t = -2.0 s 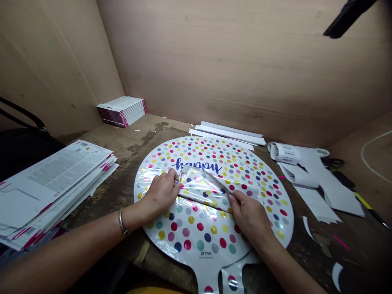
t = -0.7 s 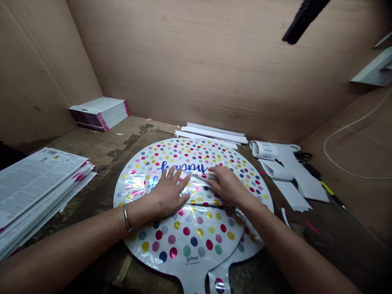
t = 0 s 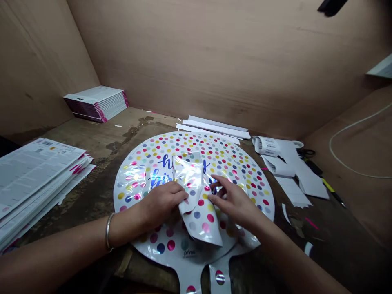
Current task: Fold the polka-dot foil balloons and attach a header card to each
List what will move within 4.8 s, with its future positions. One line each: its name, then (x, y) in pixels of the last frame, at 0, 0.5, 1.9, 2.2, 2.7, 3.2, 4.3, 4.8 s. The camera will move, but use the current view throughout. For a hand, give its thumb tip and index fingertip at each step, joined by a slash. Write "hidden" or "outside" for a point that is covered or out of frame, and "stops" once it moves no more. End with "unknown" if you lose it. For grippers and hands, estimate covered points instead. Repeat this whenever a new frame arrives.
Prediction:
polka-dot foil balloon: (196, 198) (196, 195) (202, 180) (209, 206) (198, 214) (201, 209) hidden hidden
white printed header card sleeve: (29, 169) (29, 169) (29, 169) (29, 169) (29, 169) (29, 169) (29, 169) outside
left hand: (184, 202)/(189, 201) (174, 205)/(185, 205) (194, 195)/(199, 188) (195, 197)/(199, 194) (184, 180)/(177, 187) (175, 217)/(169, 219) (89, 169)/(94, 159) outside
right hand: (210, 194)/(205, 183) (213, 216)/(199, 207) (218, 197)/(209, 178) (250, 211)/(219, 188) (208, 206)/(203, 200) (211, 206)/(204, 193) unknown

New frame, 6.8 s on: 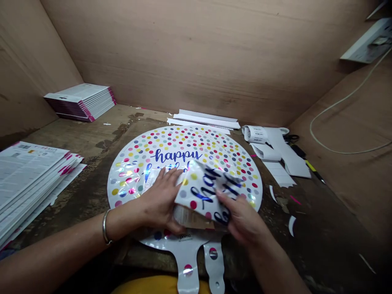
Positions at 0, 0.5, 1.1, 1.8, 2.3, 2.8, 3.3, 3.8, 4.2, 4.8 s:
polka-dot foil balloon: (208, 193) (229, 201) (220, 200) hidden hidden hidden hidden hidden hidden hidden
white printed header card sleeve: (181, 204) (181, 196) (183, 200) (187, 198) (187, 191) stops
left hand: (180, 232)/(189, 176) (180, 228)/(188, 175) (178, 229)/(188, 176) (173, 221)/(193, 202) (178, 212)/(183, 194) (176, 216)/(181, 195) stops
right hand: (217, 188)/(216, 179) (232, 195)/(230, 196) (225, 192)/(228, 196) (208, 208)/(200, 192) (198, 205)/(197, 209) (182, 208)/(178, 209) (181, 212)/(175, 210) (182, 211)/(177, 214) (182, 211)/(177, 215) (183, 210)/(177, 212)

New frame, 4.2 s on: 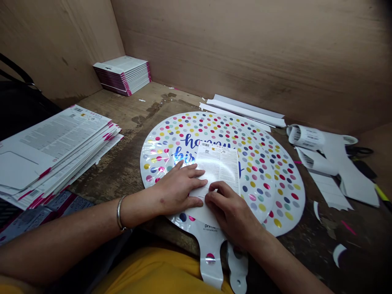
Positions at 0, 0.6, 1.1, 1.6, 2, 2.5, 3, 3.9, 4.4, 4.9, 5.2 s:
white printed header card sleeve: (216, 181) (216, 181) (217, 181) (218, 182) (218, 182) (218, 183) (218, 185) (220, 178) (216, 176) (220, 179) (221, 175)
thin adhesive backing strip: hidden hidden hidden hidden hidden (212, 194) (256, 222) outside stops
right hand: (211, 201)/(205, 204) (212, 201)/(205, 201) (215, 197)/(207, 197) (212, 196)/(205, 198) (205, 197)/(202, 201) (214, 195)/(206, 191) (292, 245)/(287, 234) (233, 210)/(229, 219) (231, 199)/(243, 191) (227, 193)/(243, 193) (238, 191)/(243, 185)

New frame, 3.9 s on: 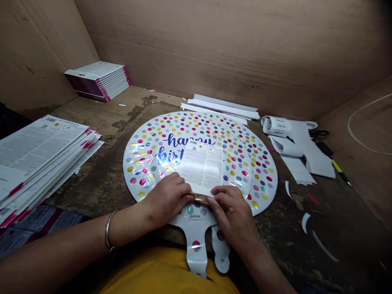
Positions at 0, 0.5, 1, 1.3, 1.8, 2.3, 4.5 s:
white printed header card sleeve: (201, 171) (198, 170) (201, 172) (202, 168) (209, 164) (207, 163) hidden
left hand: (193, 195)/(189, 198) (190, 192)/(185, 161) (190, 191)/(185, 160) (189, 191)/(185, 156) (209, 188)/(207, 178) (210, 188)/(205, 176) (162, 163)/(167, 162)
right hand: (213, 198)/(211, 206) (213, 189)/(224, 181) (209, 185)/(223, 183) (216, 180)/(222, 175) (231, 197)/(229, 184) (241, 199)/(247, 183) (209, 173)/(198, 177)

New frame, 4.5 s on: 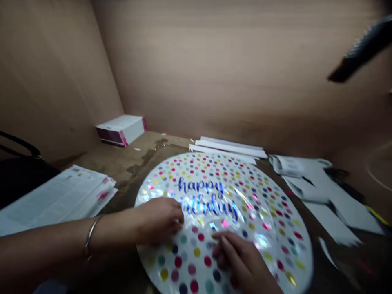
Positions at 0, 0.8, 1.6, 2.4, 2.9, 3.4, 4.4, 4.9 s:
polka-dot foil balloon: (202, 214) (212, 206) (215, 209) (237, 166) (305, 109) (242, 186) (210, 219) (207, 214)
left hand: (175, 218)/(180, 216) (187, 272)/(190, 273) (214, 228)/(208, 244) (200, 227)/(200, 219) (208, 207)/(210, 187) (200, 188)/(208, 176) (160, 236)/(171, 227) (157, 214)/(165, 206)
right hand: (228, 237)/(215, 239) outside/(235, 265) outside (266, 153)/(262, 157) outside (254, 236)/(237, 234) (285, 269)/(261, 248) (264, 234)/(249, 218)

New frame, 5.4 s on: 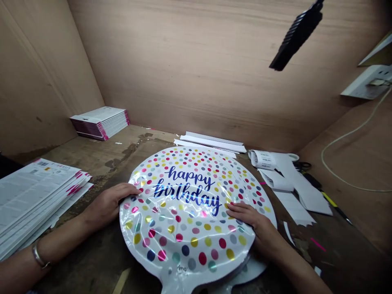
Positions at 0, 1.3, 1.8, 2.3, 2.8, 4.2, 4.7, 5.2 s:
polka-dot foil balloon: (187, 203) (186, 191) (186, 198) (187, 204) (186, 204) (187, 189) (191, 178) (188, 181)
left hand: (132, 203)/(140, 198) (116, 195)/(127, 196) (120, 197)/(126, 191) (111, 212)/(137, 196) (139, 201)/(152, 189) (132, 192)/(138, 192) (145, 172)/(138, 181) (140, 179)/(132, 185)
right hand: (236, 227)/(225, 214) (244, 223)/(234, 216) (244, 224)/(234, 215) (242, 225)/(231, 212) (242, 228)/(229, 210) (246, 216)/(234, 209) (232, 186)/(236, 197) (233, 186)/(235, 194)

